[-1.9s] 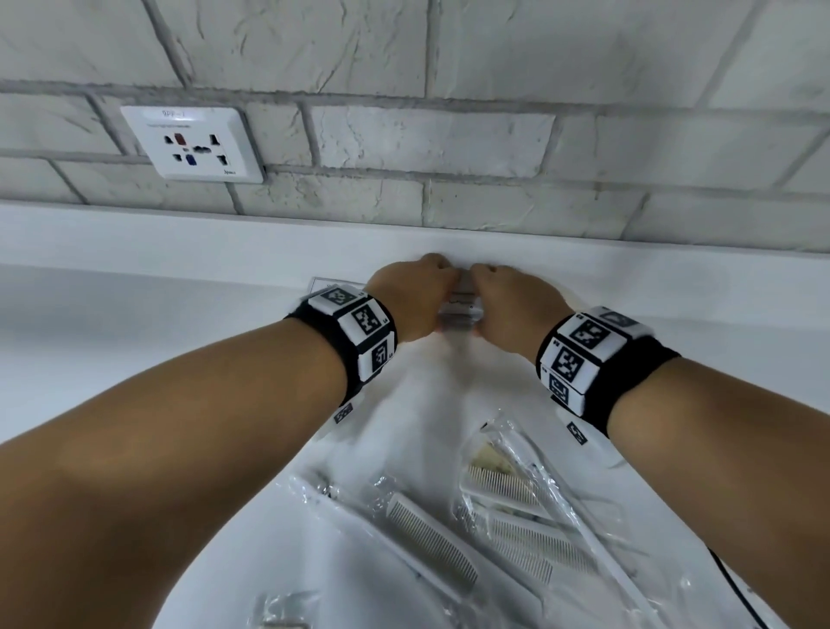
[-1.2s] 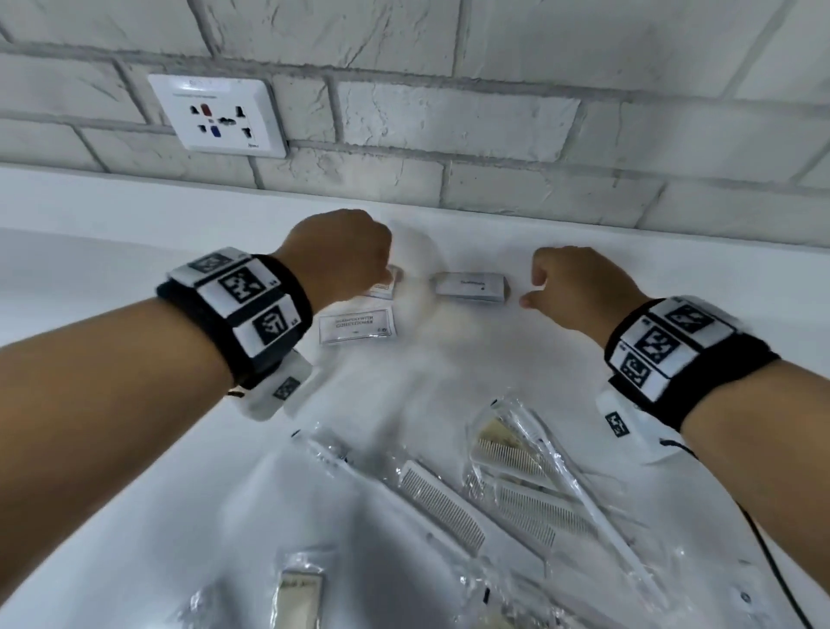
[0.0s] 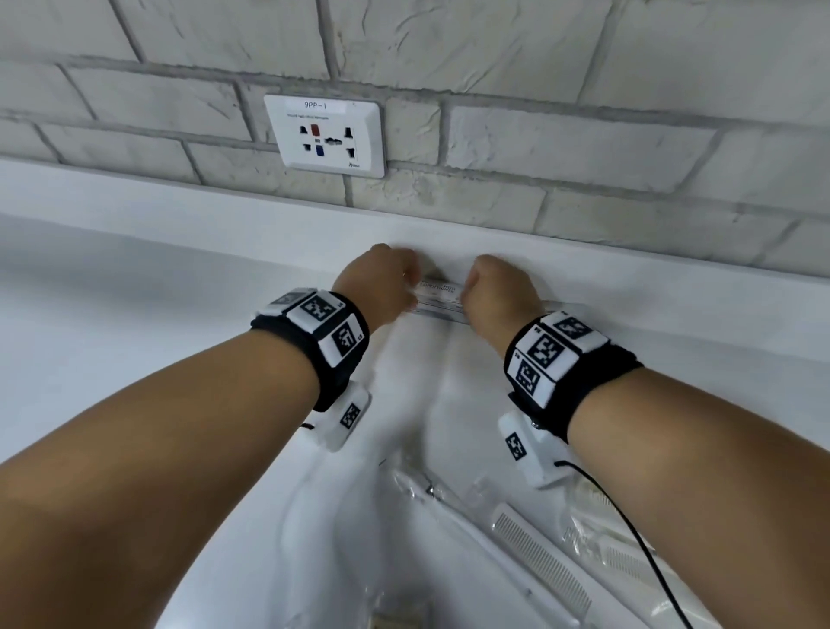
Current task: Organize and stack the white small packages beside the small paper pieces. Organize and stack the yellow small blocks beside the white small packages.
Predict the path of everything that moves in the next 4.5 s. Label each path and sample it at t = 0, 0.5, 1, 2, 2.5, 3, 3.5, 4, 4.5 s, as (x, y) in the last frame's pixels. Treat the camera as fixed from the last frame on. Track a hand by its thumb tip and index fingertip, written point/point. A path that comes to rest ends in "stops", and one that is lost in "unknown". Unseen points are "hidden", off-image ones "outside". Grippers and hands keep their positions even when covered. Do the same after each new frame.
left hand: (413, 302)/(414, 285) (419, 300)/(418, 282) (437, 295)/(427, 275) outside outside outside outside (654, 566)/(632, 516) outside/(673, 600)
right hand: (471, 292)/(468, 291) (456, 303)/(459, 292) (513, 354)/(523, 337) outside outside outside outside outside outside

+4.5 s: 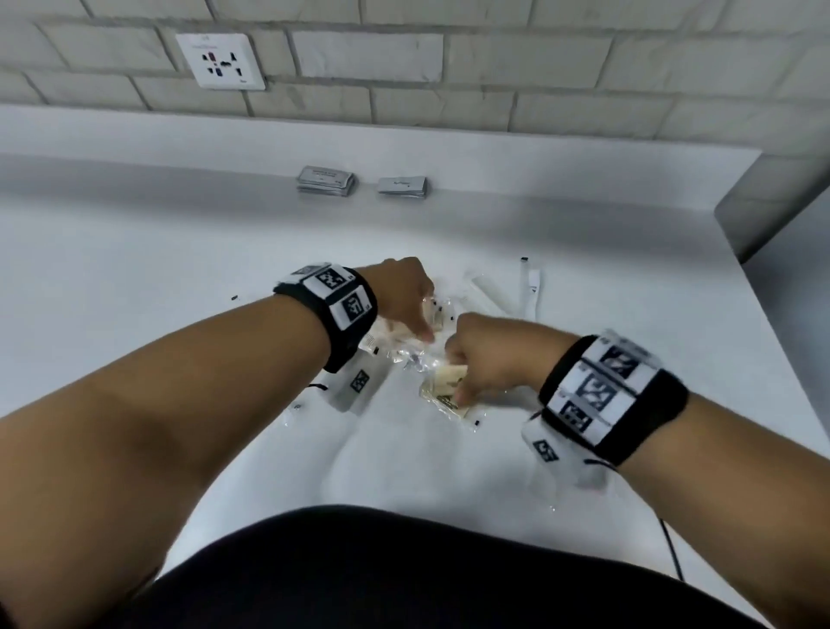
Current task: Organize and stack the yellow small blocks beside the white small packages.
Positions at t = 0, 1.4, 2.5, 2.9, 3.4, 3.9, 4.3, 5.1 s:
wrapped yellow soap bar: hidden (325, 328) (222, 329) (233, 350) (242, 295) (218, 301) (206, 334) (301, 468)
left hand: (437, 341)/(424, 308) (307, 257)/(329, 279) (327, 291)/(327, 274) (309, 279)/(312, 268) (293, 255)/(313, 264) (306, 281)/(307, 272) (308, 279)/(306, 277) (283, 285)/(297, 284)
right hand: (456, 400)/(472, 379) (378, 332)/(392, 328) (332, 280)/(326, 257) (335, 310)/(336, 312) (360, 267)/(353, 275) (345, 285)/(344, 278) (328, 286)/(326, 275) (345, 345)/(354, 339)

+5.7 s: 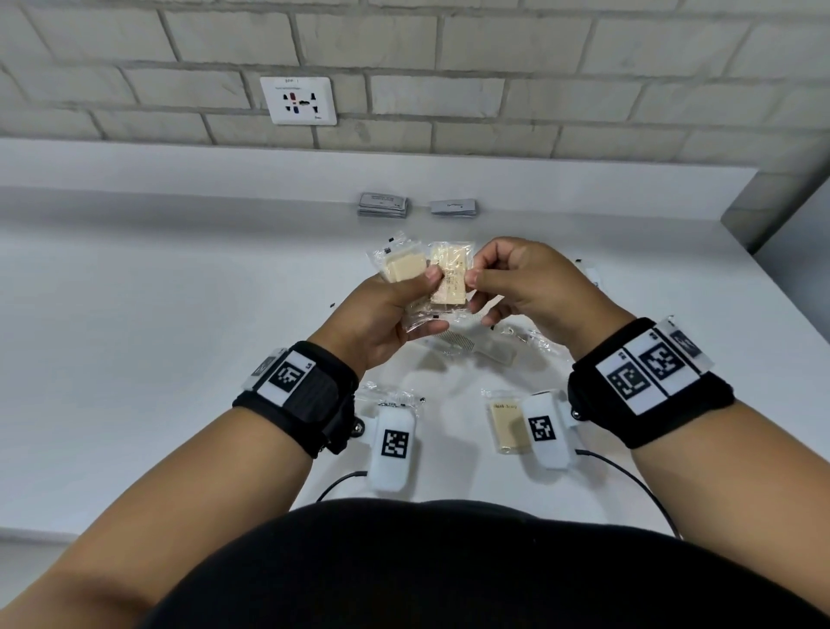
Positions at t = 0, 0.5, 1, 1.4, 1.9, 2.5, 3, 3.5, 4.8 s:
wrapped yellow soap bar: (449, 274) (449, 277) (453, 275) (466, 277) (487, 293) (506, 415) (498, 413) (498, 413) hidden
wrapped yellow soap bar: hidden hidden hidden hidden (401, 270) (413, 319) (446, 292) (450, 295) (504, 410)
wrapped yellow soap bar: hidden hidden hidden hidden hidden hidden (397, 278) (388, 273) (420, 310)
left hand: (439, 271)/(447, 272) (440, 263)/(444, 273) (448, 273)/(445, 263) (444, 271)/(439, 266) (436, 270)/(442, 273) (415, 292)/(427, 297) (434, 291)/(436, 285) (427, 274)/(423, 273) (426, 309)/(442, 305)
right hand: (464, 279)/(473, 278) (467, 286)/(459, 278) (461, 260)/(470, 252) (483, 290)/(484, 276) (505, 261)/(501, 258) (506, 398)/(493, 381) (462, 293)/(467, 295) (467, 311)/(473, 297) (507, 386)/(504, 377)

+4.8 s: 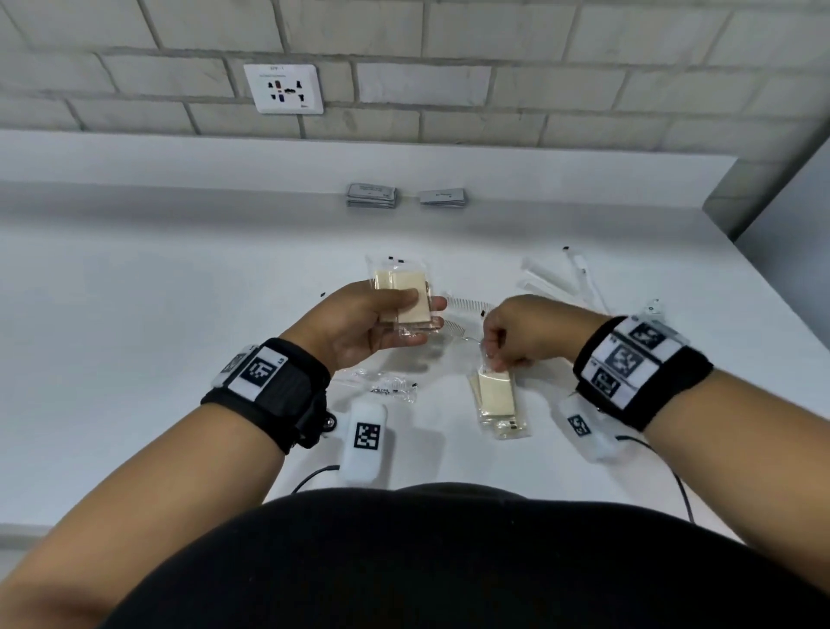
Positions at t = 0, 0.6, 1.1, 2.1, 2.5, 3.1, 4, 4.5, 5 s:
wrapped yellow soap bar: (411, 296) (452, 285) (434, 253) (448, 283) (457, 293) (452, 289) (491, 395) stops
wrapped yellow soap bar: (384, 280) (397, 272) (381, 256) (388, 262) (399, 260) (387, 264) (437, 264) (441, 283) (454, 280)
left hand: (417, 294)/(433, 290) (428, 273)/(431, 280) (422, 268)/(418, 260) (430, 273)/(432, 269) (440, 270)/(442, 263) (430, 277)/(424, 271) (452, 279)/(453, 279) (432, 288)/(428, 276) (432, 278)/(434, 279)
right hand: (498, 370)/(495, 361) (452, 264)/(458, 258) (453, 271)/(459, 255) (474, 271)/(465, 254) (465, 265)/(460, 252) (469, 293)/(479, 286) (451, 243)/(448, 242) (451, 270)/(454, 274) (469, 263)/(471, 267)

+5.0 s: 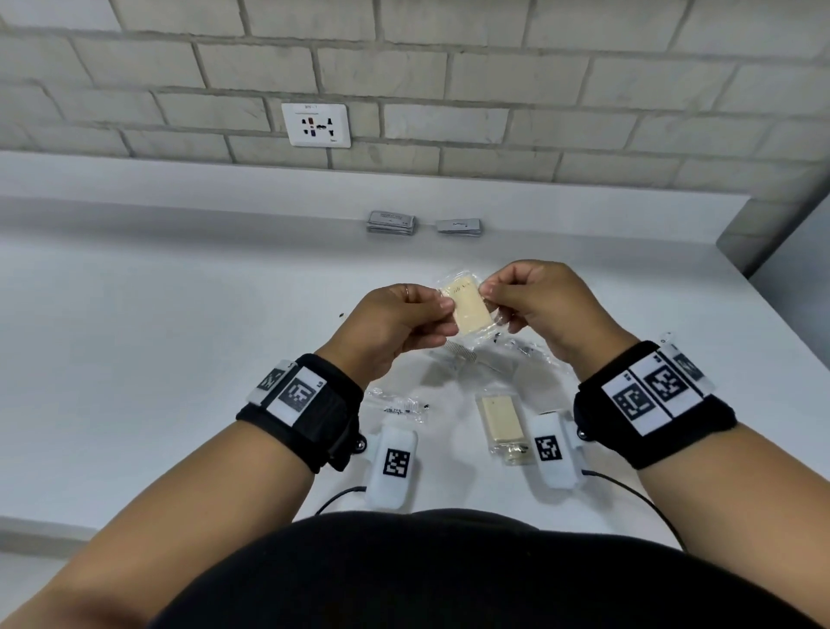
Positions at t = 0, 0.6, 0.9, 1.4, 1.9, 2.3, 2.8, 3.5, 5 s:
wrapped yellow soap bar: (468, 306) (504, 420) (500, 417) (493, 417) (495, 408) (498, 420) (499, 425) (487, 308) (510, 227)
left hand: (447, 303)/(450, 304) (490, 418)/(479, 423) (484, 429)/(474, 403) (479, 444)/(475, 395) (481, 429)/(485, 372) (483, 426)/(485, 398) (487, 431)/(486, 403) (509, 297)/(518, 299) (502, 240)/(504, 232)
right hand: (483, 290)/(485, 294) (510, 407)/(533, 412) (489, 431)/(501, 431) (499, 450)/(496, 399) (505, 422)/(497, 368) (506, 427)/(506, 408) (512, 432)/(512, 415) (502, 351)/(525, 265) (508, 239)/(512, 237)

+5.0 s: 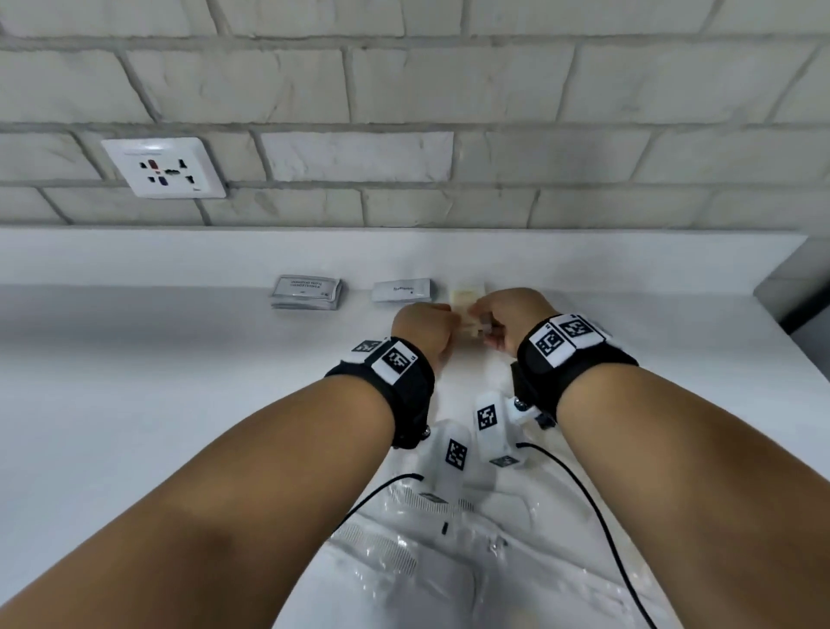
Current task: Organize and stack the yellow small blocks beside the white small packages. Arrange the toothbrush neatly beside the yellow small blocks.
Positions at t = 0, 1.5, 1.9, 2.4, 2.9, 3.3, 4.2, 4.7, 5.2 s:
wrapped white toothbrush: outside outside outside outside (318, 495) (320, 542) (658, 469) (689, 448) (611, 395)
wrapped white toothbrush: outside outside outside outside outside outside (758, 542) (745, 489) (624, 399)
wrapped white toothbrush: (532, 558) (532, 558) (532, 558) (503, 553) (776, 513) (783, 607) outside (767, 487) (694, 412)
wrapped white toothbrush: (612, 455) (612, 455) (612, 455) (612, 455) (612, 455) (612, 455) (636, 449) (685, 429) (635, 378)
wrapped white toothbrush: outside outside outside outside outside outside outside (820, 516) (765, 419)
left hand: (458, 324)/(459, 318) (466, 343)/(460, 349) (346, 520)/(345, 488) outside (277, 568)/(285, 501) (269, 590)/(258, 587) (662, 563)/(621, 499) (721, 538)/(722, 528) (612, 354)/(563, 330)
right hand: (468, 321)/(472, 319) (512, 333)/(521, 345) (477, 511)/(479, 476) (547, 589)/(551, 594) (767, 573)/(761, 577) outside outside (746, 491)/(756, 493) (699, 365)/(690, 352)

